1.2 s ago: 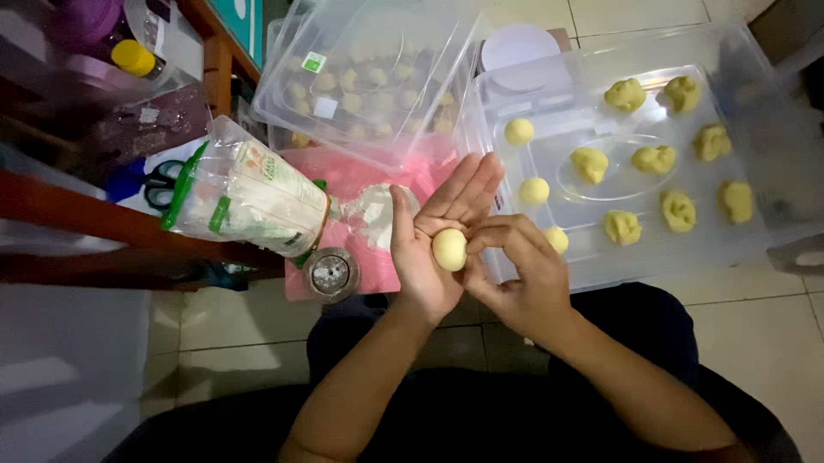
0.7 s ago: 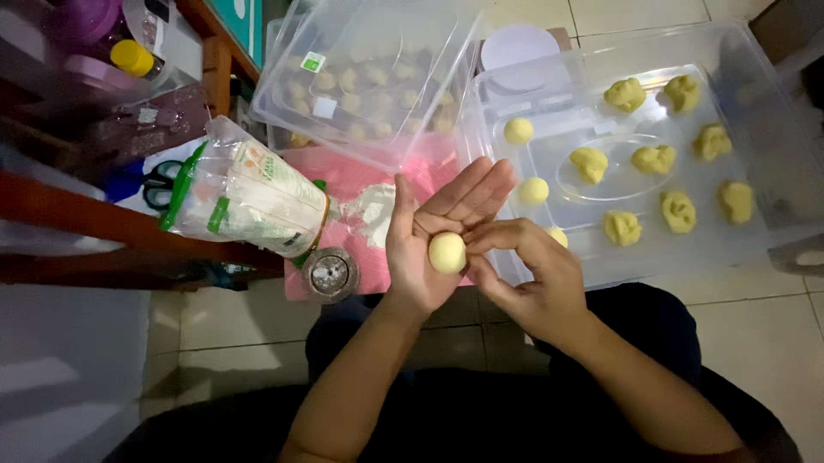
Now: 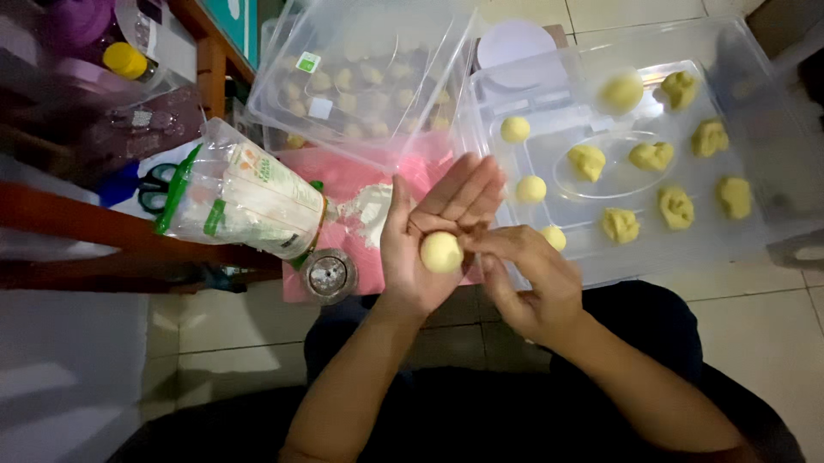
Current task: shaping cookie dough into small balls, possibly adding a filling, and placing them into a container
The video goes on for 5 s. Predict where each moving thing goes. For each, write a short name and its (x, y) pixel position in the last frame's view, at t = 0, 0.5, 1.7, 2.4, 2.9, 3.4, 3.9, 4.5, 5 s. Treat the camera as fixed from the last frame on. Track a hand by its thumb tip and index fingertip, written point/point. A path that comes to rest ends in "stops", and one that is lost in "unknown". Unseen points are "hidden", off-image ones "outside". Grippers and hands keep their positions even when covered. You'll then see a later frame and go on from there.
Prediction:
smooth yellow dough ball: (440, 252) (439, 249) (503, 211) (505, 211) (500, 226) (503, 223) (503, 221) (502, 225) (504, 210)
left hand: (396, 180)/(472, 157) (378, 181)/(459, 151) (485, 202)/(505, 183) (483, 210)/(489, 175) (481, 194)/(523, 197) (492, 209)/(502, 171) (484, 197)/(518, 186) (478, 194)/(523, 182) (487, 201)/(509, 174)
right hand: (483, 257)/(465, 243) (448, 279)/(451, 221) (490, 227)/(497, 182) (488, 233)/(516, 163) (502, 215)/(497, 204) (504, 216)/(502, 182) (534, 210)/(515, 185) (508, 224)/(509, 214) (496, 229)/(516, 194)

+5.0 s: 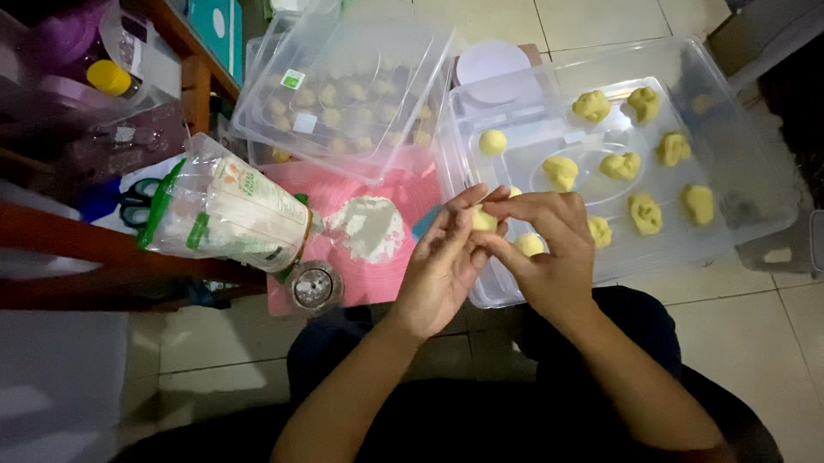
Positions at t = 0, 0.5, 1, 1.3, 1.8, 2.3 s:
left hand: (465, 212)/(485, 186) (458, 207)/(500, 199) (459, 212)/(483, 185) (451, 215)/(477, 183) (468, 215)/(482, 187) (460, 208)/(472, 190)
right hand: (475, 239)/(492, 205) (485, 239)/(484, 228) (473, 233)/(486, 215) (491, 220)/(489, 211) (511, 204)/(501, 192) (502, 220)/(513, 207)

